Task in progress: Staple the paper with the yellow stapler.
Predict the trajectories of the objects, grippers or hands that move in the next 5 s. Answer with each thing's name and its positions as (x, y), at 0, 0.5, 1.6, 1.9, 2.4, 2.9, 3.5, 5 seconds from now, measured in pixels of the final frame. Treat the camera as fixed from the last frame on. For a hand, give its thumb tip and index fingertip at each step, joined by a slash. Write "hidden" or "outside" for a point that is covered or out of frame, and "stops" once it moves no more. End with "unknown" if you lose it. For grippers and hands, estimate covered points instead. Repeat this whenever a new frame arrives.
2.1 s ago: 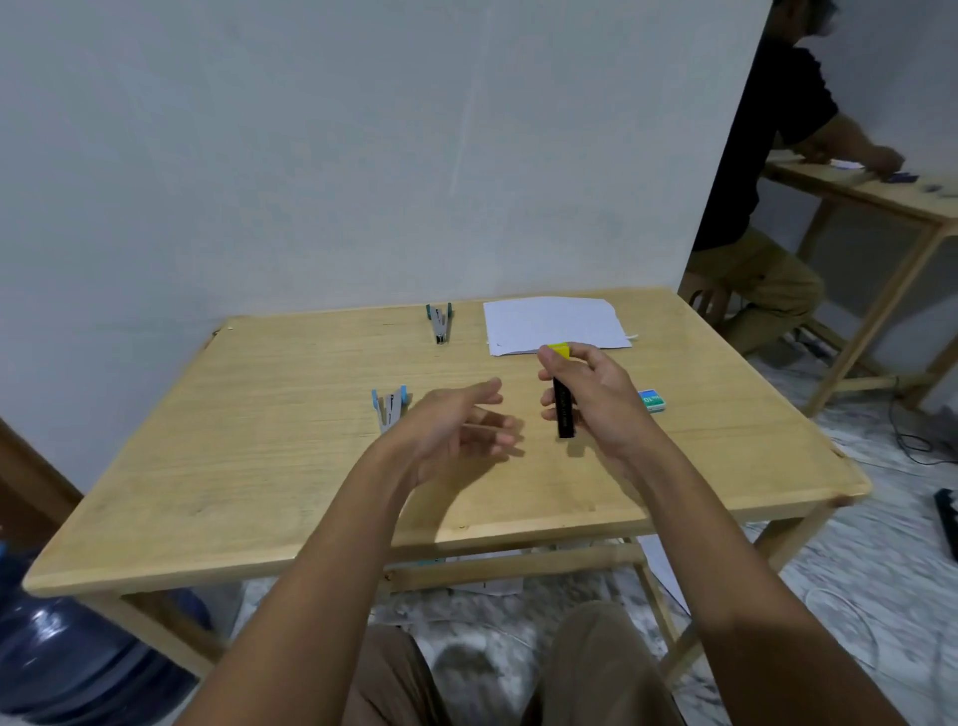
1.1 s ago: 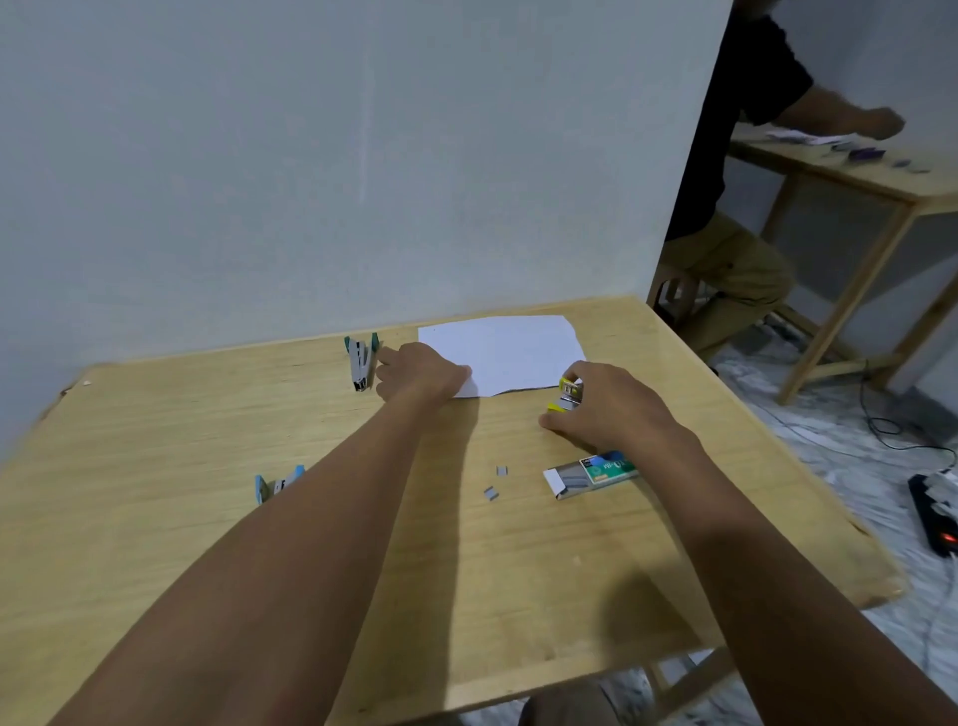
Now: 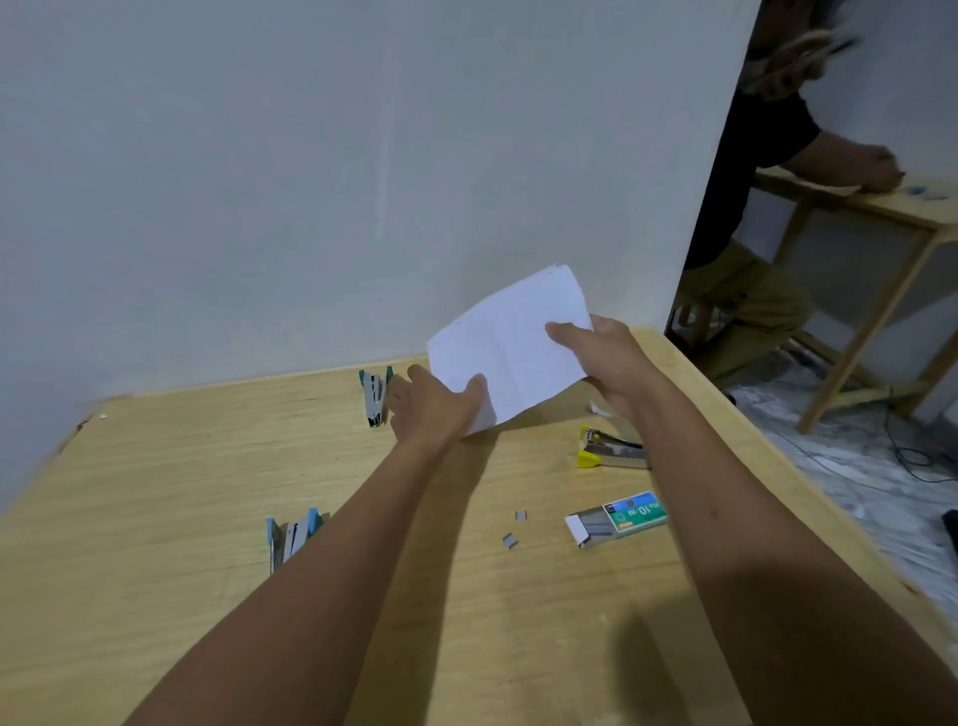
yellow stapler: (611, 451) (611, 451) (601, 446) (597, 425) (530, 508) (496, 585) (474, 602) (528, 505)
white paper: (509, 347) (454, 368) (382, 449) (389, 462) (361, 471) (345, 473) (354, 486) (365, 489)
left hand: (479, 373)/(422, 374) (396, 328)/(454, 347) (411, 472)/(415, 472) (424, 483)/(428, 475) (415, 491)/(412, 477) (422, 505)/(419, 492) (421, 518)/(413, 495) (435, 512)/(438, 507)
right hand: (549, 327)/(546, 329) (463, 366)/(471, 365) (574, 474)/(593, 421) (571, 432)/(596, 446) (472, 469)/(496, 495) (473, 493)/(461, 535) (471, 501)/(438, 560) (478, 492)/(488, 510)

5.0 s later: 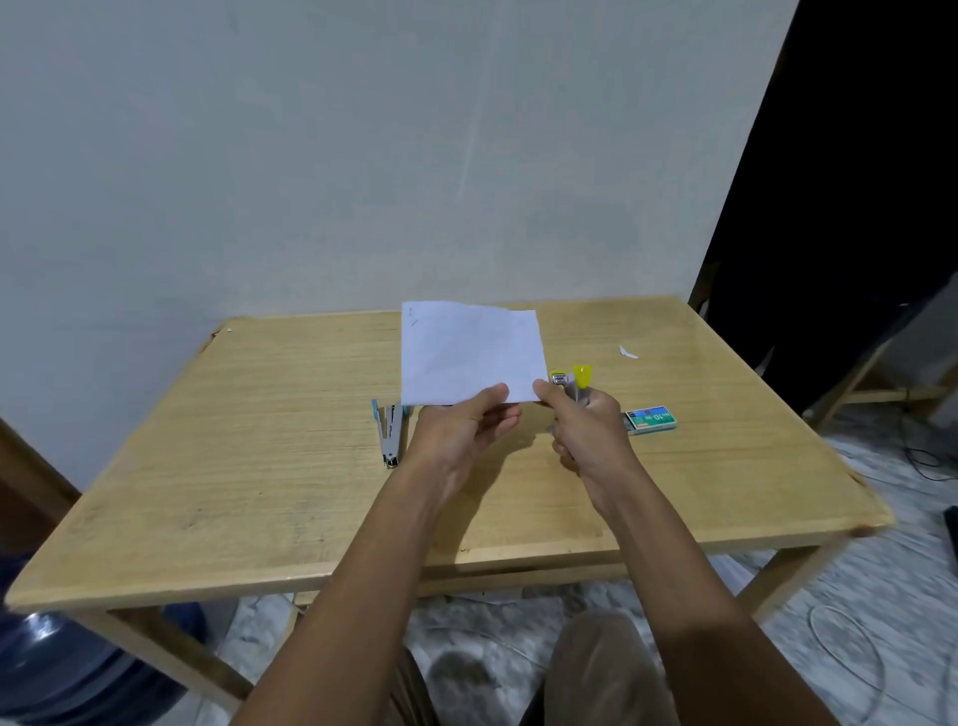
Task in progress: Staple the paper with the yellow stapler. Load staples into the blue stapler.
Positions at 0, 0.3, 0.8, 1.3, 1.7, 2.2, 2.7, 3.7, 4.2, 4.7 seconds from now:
yellow stapler: (575, 388) (569, 384) (490, 339) (466, 320) (467, 329) stops
white paper: (472, 353) (461, 335) (380, 271) (360, 284) (376, 295) (534, 323) (552, 332) stops
blue stapler: (391, 433) (391, 433) (391, 433) (391, 433) (391, 433) (391, 433) (391, 433) (406, 414) (434, 411) (412, 409)
left hand: (507, 391)/(506, 393) (464, 361)/(468, 367) (389, 300)/(386, 294) (370, 310)/(368, 305) (385, 321)/(384, 319) (518, 411)/(491, 399) (521, 419)/(491, 407) (421, 426)/(412, 412) (429, 398)/(439, 400) (387, 387)/(405, 397)
right hand: (538, 380)/(544, 394) (542, 370)/(550, 393) (486, 344)/(498, 355) (460, 324)/(484, 310) (478, 308)/(481, 319) (584, 332)/(588, 320) (589, 345)/(604, 350) (417, 389)/(411, 408) (440, 381)/(430, 384) (458, 366)/(457, 362)

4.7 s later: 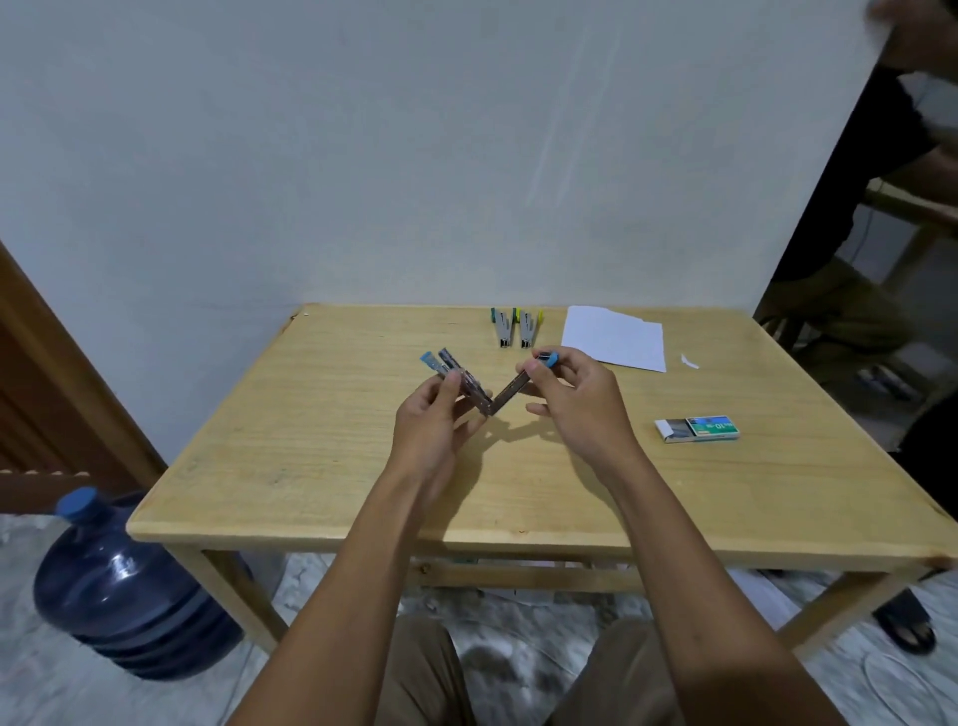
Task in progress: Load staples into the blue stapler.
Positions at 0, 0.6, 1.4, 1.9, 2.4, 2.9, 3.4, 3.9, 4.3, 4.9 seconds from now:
blue stapler: (482, 395) (466, 425) (486, 441) (487, 443) (480, 447) (473, 439) (475, 448) (520, 403) (499, 414) (527, 463)
left hand: (458, 374)/(474, 384) (445, 377)/(458, 379) (485, 387)/(512, 392) (491, 387)/(516, 398) (484, 394)/(503, 400) (495, 393)/(506, 403) (511, 414)/(529, 421) (506, 411)/(520, 413) (510, 409)/(532, 417) (546, 429)/(566, 413)
right hand: (529, 358)/(528, 354) (472, 500)/(484, 464) (495, 383)/(487, 366) (501, 395)/(493, 391) (490, 417)/(490, 413) (510, 396)/(508, 391) (514, 399)/(509, 392) (525, 407)/(505, 391) (538, 417)/(524, 394) (615, 420)/(606, 418)

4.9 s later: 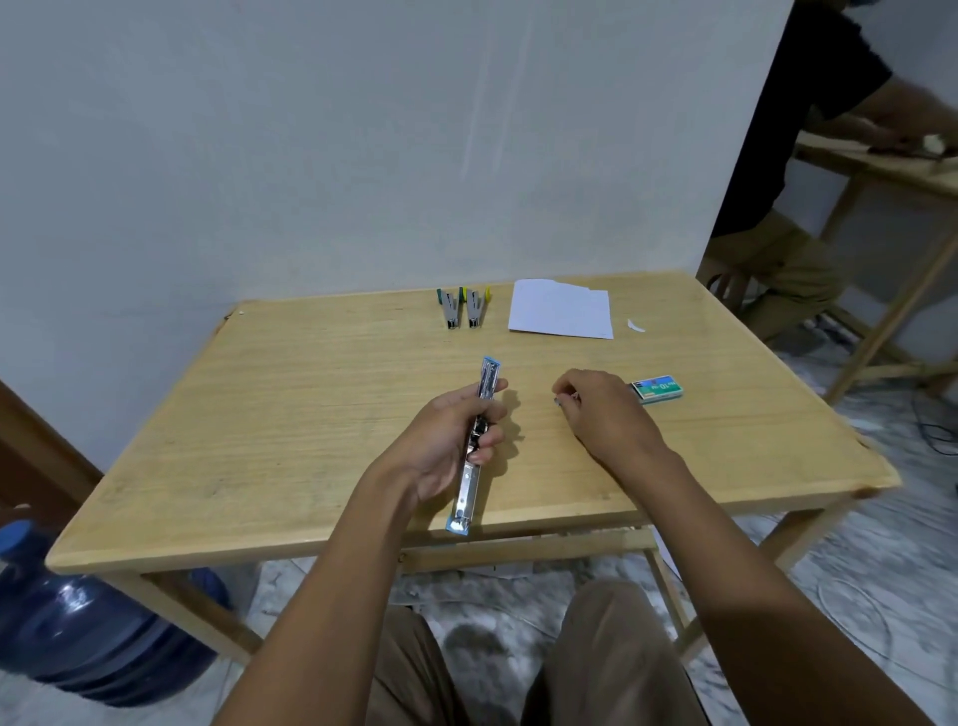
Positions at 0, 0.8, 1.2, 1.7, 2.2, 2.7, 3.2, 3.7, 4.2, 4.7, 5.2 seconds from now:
blue stapler: (476, 445) (491, 443) (495, 445) (494, 445) (495, 452) (487, 454) (490, 456) (500, 456) stops
strip of staples: hidden hidden hidden (631, 344) (543, 385) (514, 395) stops
left hand: (492, 408)/(513, 390) (513, 408)/(538, 388) (518, 411)/(542, 392) (516, 410)/(540, 389) (510, 405)/(537, 394) (497, 409)/(521, 402) (497, 407)/(521, 405) (501, 404)/(529, 399) (502, 401)/(533, 393) stops
right hand: (563, 391)/(555, 390) (624, 394)/(623, 403) (625, 388)/(627, 404) (639, 330)/(628, 340) (541, 384)/(539, 372) (517, 404)/(515, 387) (511, 403)/(504, 387) (518, 412)/(506, 392) stops

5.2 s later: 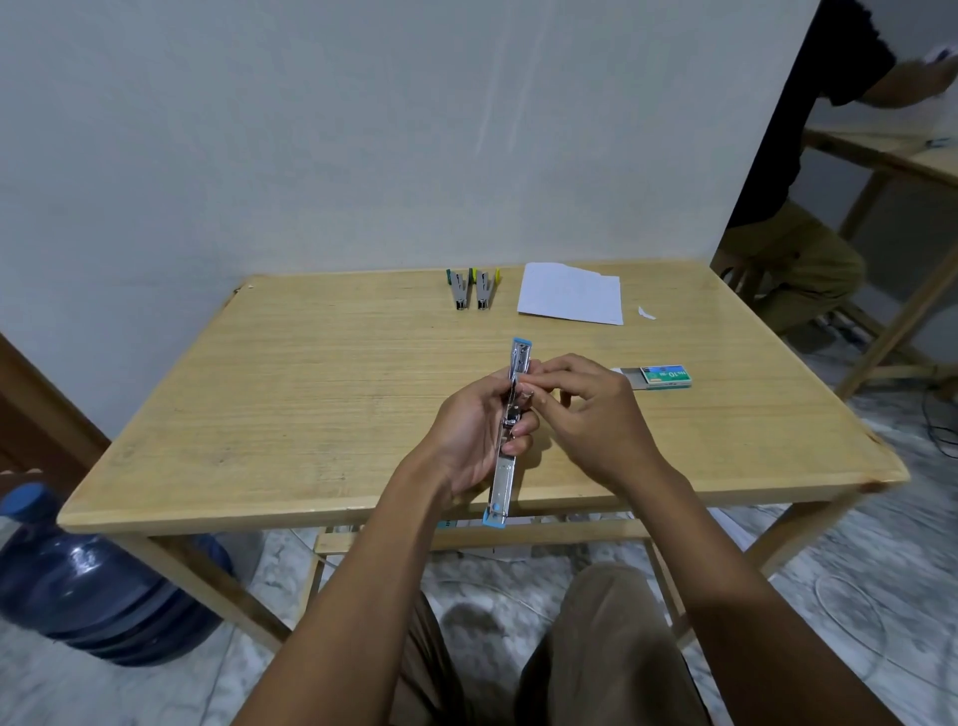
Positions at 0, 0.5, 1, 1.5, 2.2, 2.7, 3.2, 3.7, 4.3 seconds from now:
blue stapler: (507, 433) (507, 436) (494, 448) (494, 456) (497, 452) (500, 455) (498, 432) (480, 379) (518, 386)
strip of staples: (518, 382) (517, 387) (518, 399) (520, 405) (519, 395) (521, 397) hidden hidden hidden
left hand: (511, 381)/(545, 373) (509, 387)/(543, 378) (512, 400)/(536, 406) (515, 404)/(534, 416) (518, 398)/(531, 417) (522, 402)/(535, 419) (505, 379)/(525, 378) (466, 338)/(482, 337) (515, 370)/(546, 376)
right hand: (527, 393)/(518, 373) (522, 388)/(512, 385) (534, 404)/(512, 410) (538, 407)/(519, 408) (525, 399)/(518, 395) (525, 394)/(519, 397) (519, 388)/(527, 393) (526, 399)/(521, 374) (520, 325)/(492, 359)

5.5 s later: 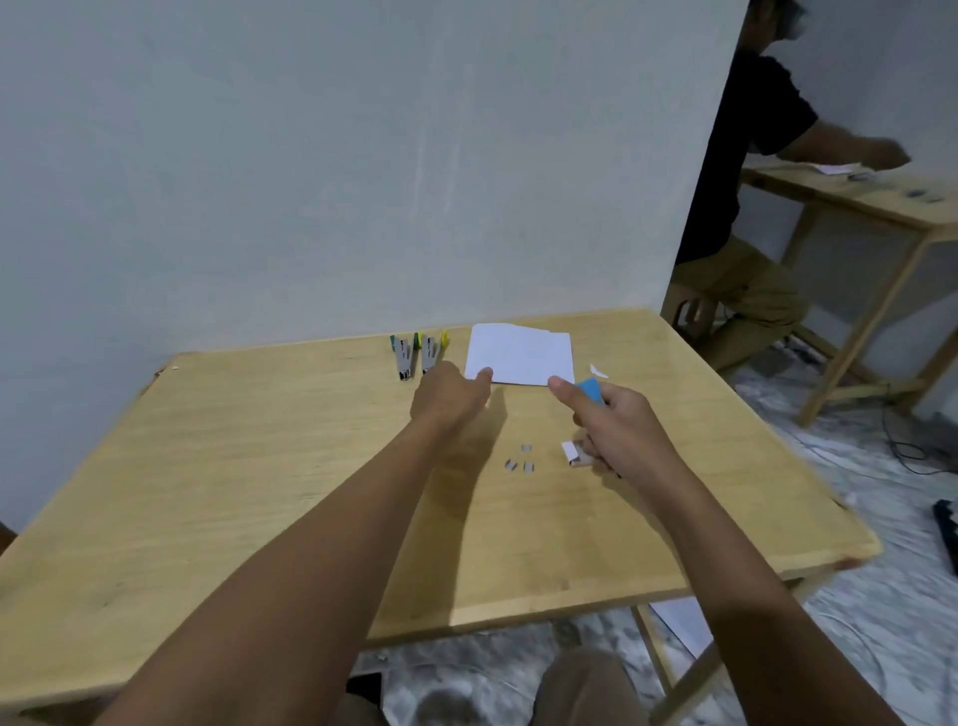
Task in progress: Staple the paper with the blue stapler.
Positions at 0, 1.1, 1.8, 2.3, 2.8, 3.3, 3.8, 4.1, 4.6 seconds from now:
white paper: (519, 355) (483, 360) (472, 379) (440, 380) (427, 380) (429, 393) (429, 394) (426, 393) (425, 386)
blue stapler: (594, 404) (575, 387) (568, 411) (480, 438) (525, 446) (523, 461) (519, 465) (521, 427) (521, 418)
left hand: (488, 368)/(469, 391) (451, 395)/(471, 374) (440, 381)/(451, 388) (414, 339)/(460, 360) (417, 369)/(451, 368) (410, 373)/(452, 375) (408, 375)/(453, 383) (406, 375)/(449, 376) (443, 414)/(456, 423)
right hand: (553, 374)/(580, 409) (525, 359)/(545, 367) (514, 393)/(533, 405) (466, 445)/(459, 403) (478, 398)/(475, 415) (474, 412)/(480, 442) (472, 405)/(462, 416) (473, 406)/(499, 443) (466, 404)/(473, 413)

